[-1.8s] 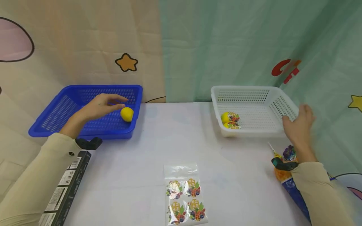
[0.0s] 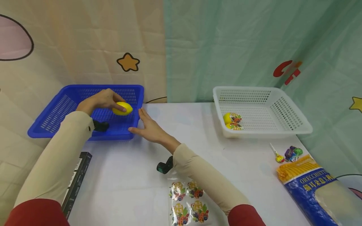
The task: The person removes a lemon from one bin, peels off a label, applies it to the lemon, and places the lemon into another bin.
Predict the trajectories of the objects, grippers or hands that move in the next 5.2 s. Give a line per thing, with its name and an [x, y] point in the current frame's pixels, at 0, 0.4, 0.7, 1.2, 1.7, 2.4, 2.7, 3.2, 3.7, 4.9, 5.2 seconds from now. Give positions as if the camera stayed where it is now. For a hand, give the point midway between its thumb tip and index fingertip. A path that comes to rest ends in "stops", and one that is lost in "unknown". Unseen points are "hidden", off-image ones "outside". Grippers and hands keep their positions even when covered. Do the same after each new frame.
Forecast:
yellow lemon: [123, 109] [125, 97] [151, 106] [181, 119] [183, 128] [184, 131] stops
sheet of fruit stickers: [188, 200] [188, 200] [188, 200] [188, 200] [188, 200] [188, 200] [186, 187] [192, 160] [199, 154] [197, 147] [196, 145]
fruit-print sticker label: [178, 191] [178, 191] [178, 191] [178, 191] [178, 191] [178, 191] [177, 181] [182, 156] [189, 147] [186, 137] [186, 136]
left hand: [123, 106] [126, 94] [152, 104] [179, 118] [179, 128] [180, 129] [180, 130] [181, 129] [189, 144] [187, 134] [187, 134]
right hand: [132, 118] [145, 117] [161, 113] [181, 118] [183, 127] [189, 167] [189, 162] [200, 144] [202, 132] [199, 134] [198, 133]

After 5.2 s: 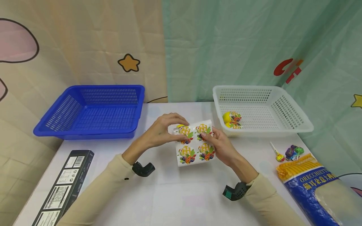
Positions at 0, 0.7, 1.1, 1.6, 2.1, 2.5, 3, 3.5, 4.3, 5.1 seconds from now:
yellow lemon: [182, 127] [182, 127] [182, 127] [182, 127] [184, 131] [182, 134] [183, 136] [182, 137] [183, 139] [188, 136]
sheet of fruit stickers: [195, 144] [193, 144] [191, 160] [188, 178] stops
fruit-print sticker label: [185, 134] [184, 134] [184, 127] [184, 130] [182, 131] [182, 134] [182, 136] [182, 136] [181, 140] [186, 135]
left hand: [186, 133] [185, 131] [181, 123] [179, 123] [179, 126] [179, 127] [179, 128] [179, 130] [180, 134] [186, 137]
right hand: [198, 132] [198, 133] [193, 147] [203, 146] [183, 132] [178, 135] [178, 137] [178, 137] [178, 140] [183, 138]

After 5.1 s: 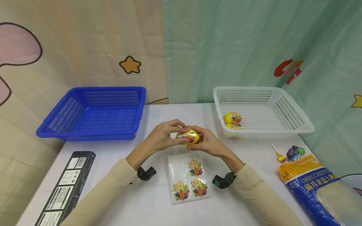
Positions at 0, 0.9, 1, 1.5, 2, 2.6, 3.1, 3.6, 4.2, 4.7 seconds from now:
yellow lemon: [189, 137] [196, 134] [197, 134] [196, 131] [228, 115] [256, 121] [256, 127] stops
fruit-print sticker label: [187, 136] [198, 135] [197, 135] [197, 131] [231, 115] [259, 120] [257, 122] stops
left hand: [187, 138] [198, 136] [198, 137] [198, 133] [231, 116] [260, 121] [255, 127] [256, 123] [188, 98] unknown
right hand: [184, 139] [206, 129] [224, 120] unknown

